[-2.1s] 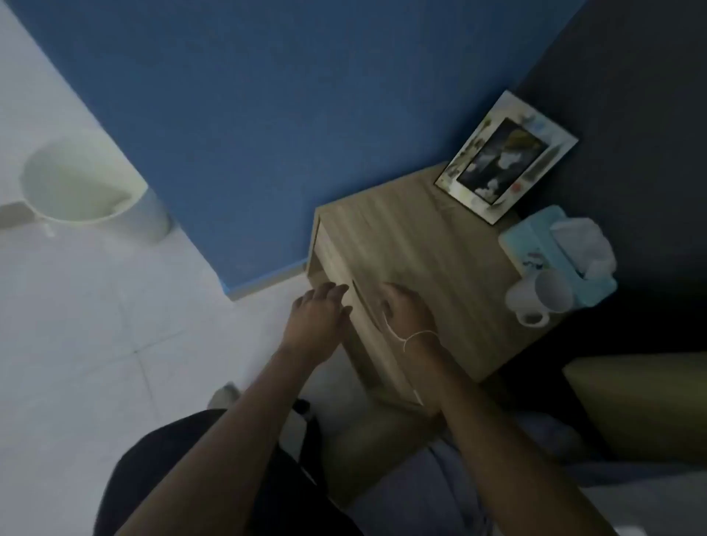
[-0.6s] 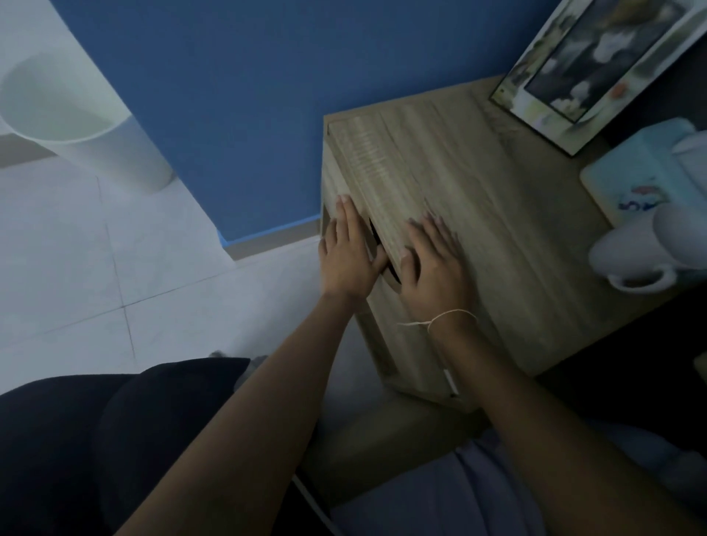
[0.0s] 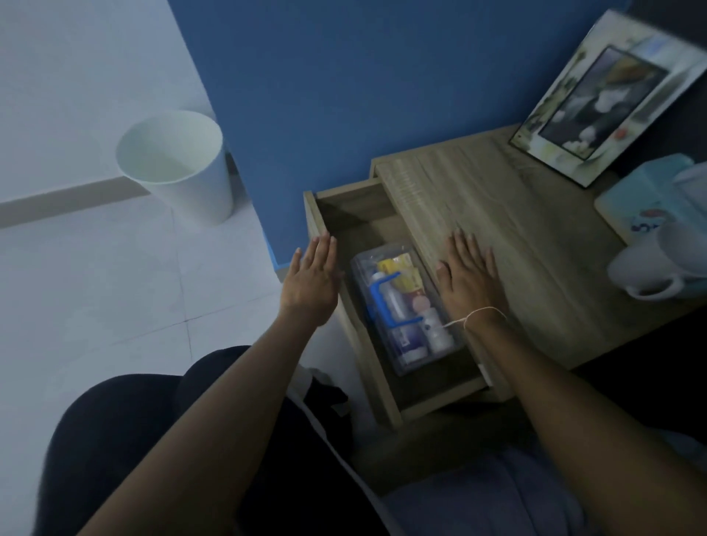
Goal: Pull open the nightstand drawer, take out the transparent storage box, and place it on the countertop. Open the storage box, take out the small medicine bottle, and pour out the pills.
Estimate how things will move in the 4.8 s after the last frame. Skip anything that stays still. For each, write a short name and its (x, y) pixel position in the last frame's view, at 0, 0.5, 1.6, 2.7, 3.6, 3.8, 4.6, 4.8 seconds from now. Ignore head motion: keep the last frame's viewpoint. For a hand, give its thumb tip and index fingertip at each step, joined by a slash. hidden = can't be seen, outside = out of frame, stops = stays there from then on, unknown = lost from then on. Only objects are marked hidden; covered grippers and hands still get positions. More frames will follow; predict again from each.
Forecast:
wooden nightstand drawer: (387, 304) (375, 316) stops
transparent storage box with blue handle: (404, 306) (404, 306) (369, 279) (513, 117) (576, 126) (561, 115) (531, 108) (525, 103)
left hand: (339, 268)/(332, 235) (311, 287)/(293, 250) (381, 266)/(357, 266) (443, 134)/(407, 150) (445, 217)/(437, 174) (455, 204)/(447, 163) (445, 199)/(448, 150) (452, 191)/(453, 141)
right hand: (443, 261)/(453, 232) (441, 264)/(452, 238) (343, 367)/(375, 297) (436, 262)/(466, 171) (460, 256)/(496, 221) (464, 241)/(498, 215) (476, 227)/(559, 188) (479, 219)/(560, 178)

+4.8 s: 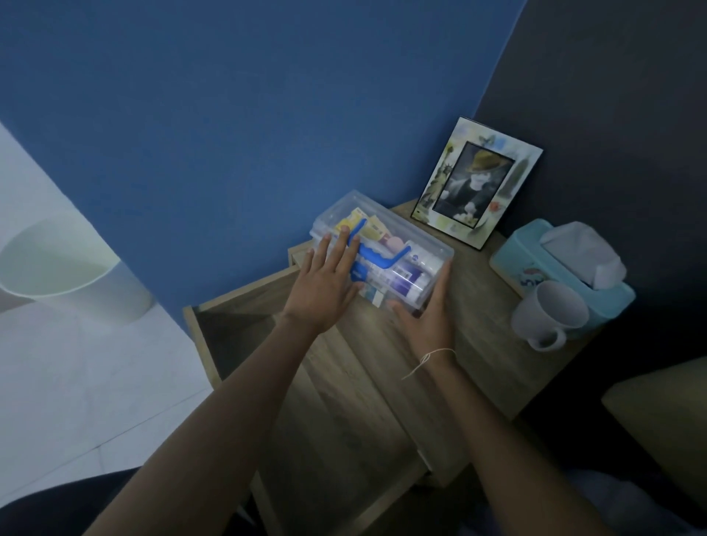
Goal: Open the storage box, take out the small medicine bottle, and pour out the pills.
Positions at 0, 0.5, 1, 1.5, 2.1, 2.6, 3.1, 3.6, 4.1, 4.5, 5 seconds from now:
left hand: (361, 279)/(354, 235) (352, 272)/(333, 254) (371, 277)/(354, 271) (371, 295)/(362, 297) (338, 240)/(309, 191) (343, 257)/(315, 232) (355, 259)/(325, 231) (363, 286)/(344, 254) (368, 316)/(363, 289) (400, 252)/(396, 230) (393, 245)/(382, 242)
right hand: (390, 301)/(450, 258) (394, 299)/(448, 255) (395, 302)/(423, 251) (398, 309)/(418, 255) (448, 256)/(469, 236) (429, 231)/(463, 209) (428, 234)/(468, 214) (445, 266)/(468, 245) (411, 350)/(425, 324) (409, 353)/(423, 330) (408, 351)/(423, 330)

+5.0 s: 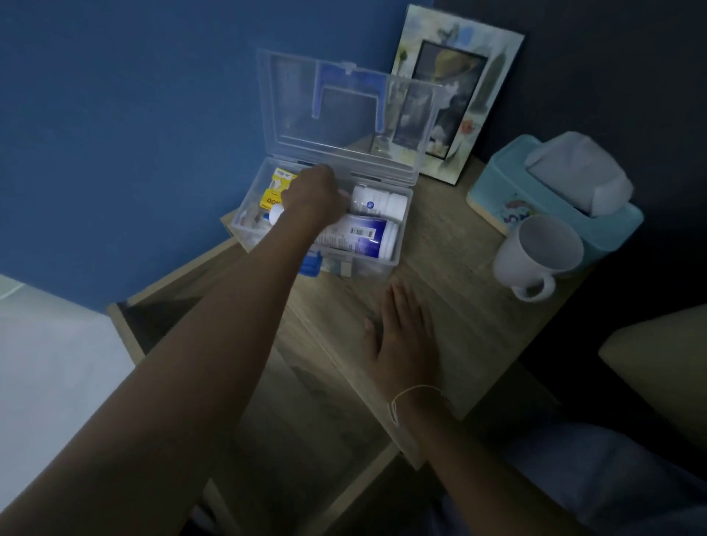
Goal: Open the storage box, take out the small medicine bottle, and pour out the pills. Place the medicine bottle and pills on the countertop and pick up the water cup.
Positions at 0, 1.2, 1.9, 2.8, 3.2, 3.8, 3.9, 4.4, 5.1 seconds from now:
small clear medicine bottle: hidden (358, 369) (381, 369) (387, 368) (409, 368) (421, 371) (418, 374) (411, 378) (409, 379)
pink bottle cap: hidden (360, 342) (380, 342) (384, 342) (361, 349) (372, 355) (376, 358) (381, 364) (379, 364)
left hand: (340, 194)/(329, 192) (363, 384)/(366, 336) (392, 390)/(391, 320) (405, 373)/(373, 347) (373, 376)/(354, 343) (380, 367)/(369, 343) (383, 370)/(373, 345) (377, 393)/(378, 359) (356, 330)/(344, 297)
right hand: (371, 320)/(388, 291) (378, 354)/(352, 361) (398, 360)/(363, 349) (403, 380)/(378, 358) (417, 378)/(401, 350) (403, 382)/(418, 363) (402, 385)/(415, 364) (395, 393)/(411, 359) (520, 269)/(562, 274)

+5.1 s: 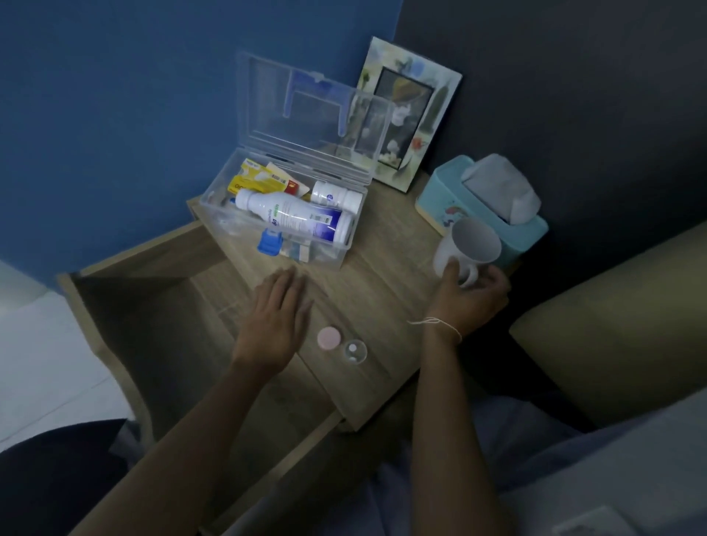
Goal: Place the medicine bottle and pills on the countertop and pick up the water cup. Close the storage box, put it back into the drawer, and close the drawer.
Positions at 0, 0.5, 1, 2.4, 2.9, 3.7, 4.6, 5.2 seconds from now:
white mug: (467, 250) (456, 252) (393, 290) (368, 310) stops
left hand: (308, 305)/(300, 279) (307, 306)/(298, 277) (308, 306)/(299, 273) (239, 197)/(203, 161) (250, 203)/(213, 183) (254, 200)/(225, 168) (266, 253)/(255, 201) (271, 238)/(247, 188)
right hand: (448, 258)/(481, 264) (451, 250)/(442, 257) (400, 301)/(391, 311) (330, 158)/(360, 96) (359, 136)/(369, 105) (341, 254)/(322, 206) (321, 236)/(320, 206) (320, 234)/(320, 206)

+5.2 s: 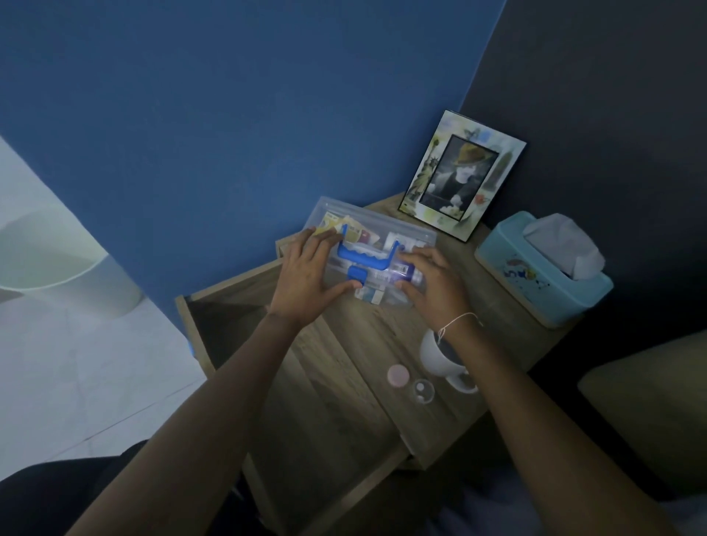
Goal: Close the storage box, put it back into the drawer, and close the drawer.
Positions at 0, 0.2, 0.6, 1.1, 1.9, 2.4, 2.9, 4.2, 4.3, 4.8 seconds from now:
transparent storage box with blue handle: (367, 252) (368, 250) (367, 251) (367, 250) (366, 250) (366, 250) (367, 249) (289, 355) (284, 359) (291, 383)
left hand: (356, 281)/(338, 237) (363, 276)/(339, 237) (363, 270)/(336, 241) (353, 278)/(332, 263) (351, 279)/(329, 273) (355, 279)/(332, 267) (350, 262)/(319, 224) (232, 314)/(228, 302) (231, 313)/(230, 295) (281, 350)/(259, 314)
right hand: (399, 280)/(399, 255) (399, 282)/(400, 255) (400, 282)/(400, 256) (399, 281)/(399, 258) (397, 281)/(398, 260) (397, 280)/(397, 259) (395, 264)/(408, 237) (283, 397)/(353, 344) (278, 402)/(348, 352) (278, 414)/(341, 399)

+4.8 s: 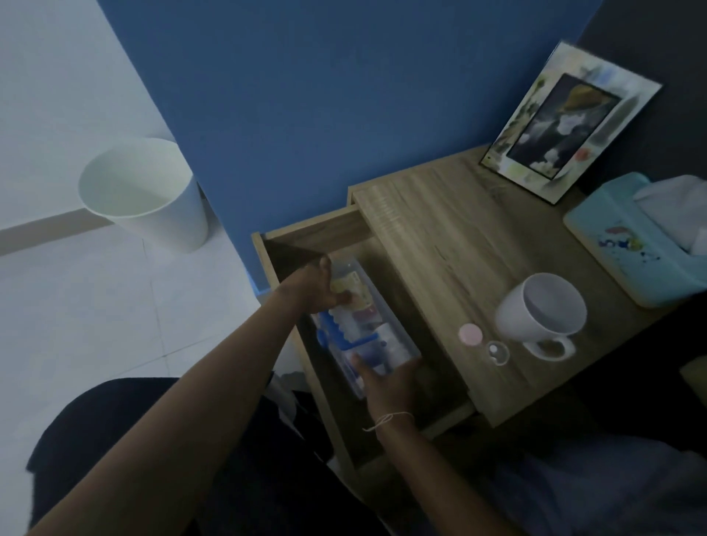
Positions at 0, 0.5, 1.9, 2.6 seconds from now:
wooden nightstand drawer: (359, 332) (359, 332) (377, 334) (398, 317)
transparent storage box with blue handle: (361, 328) (353, 329) (372, 317) (372, 317)
left hand: (354, 296)/(332, 259) (358, 308)/(352, 268) (307, 271)/(287, 249) (351, 281)/(350, 246)
right hand: (351, 355)/(408, 350) (361, 350)/(407, 320) (399, 245)/(407, 218) (400, 245)/(408, 220)

